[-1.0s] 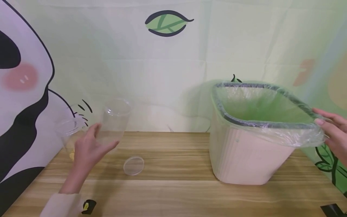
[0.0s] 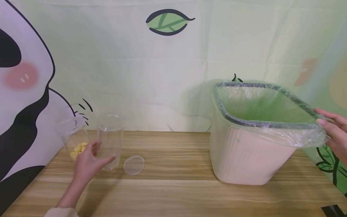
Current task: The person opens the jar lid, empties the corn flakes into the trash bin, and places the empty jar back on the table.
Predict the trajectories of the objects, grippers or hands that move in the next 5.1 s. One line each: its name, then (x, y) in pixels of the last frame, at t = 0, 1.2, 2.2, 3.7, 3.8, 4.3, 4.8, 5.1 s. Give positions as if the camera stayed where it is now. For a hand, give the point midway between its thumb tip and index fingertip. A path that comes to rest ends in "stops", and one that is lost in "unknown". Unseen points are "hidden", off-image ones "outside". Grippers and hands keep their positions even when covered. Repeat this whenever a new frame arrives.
clear plastic jar: (110, 142) (106, 148) stops
left hand: (111, 145) (110, 149) (112, 150) (110, 153) (110, 153) (106, 154) (99, 156) (94, 157)
right hand: (302, 115) (303, 114) (302, 114) (309, 121) (309, 123) (307, 139) (284, 158) (267, 168)

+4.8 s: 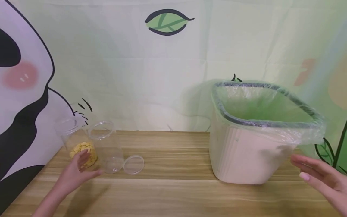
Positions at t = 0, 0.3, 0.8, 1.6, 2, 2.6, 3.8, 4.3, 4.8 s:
left hand: (99, 155) (94, 157) (84, 159) (69, 161) (67, 159) (68, 155) (77, 145) (81, 143) (83, 144)
right hand: (283, 158) (266, 167) (234, 182) (190, 195) (168, 194) (144, 188) (108, 172) (99, 171) (88, 170)

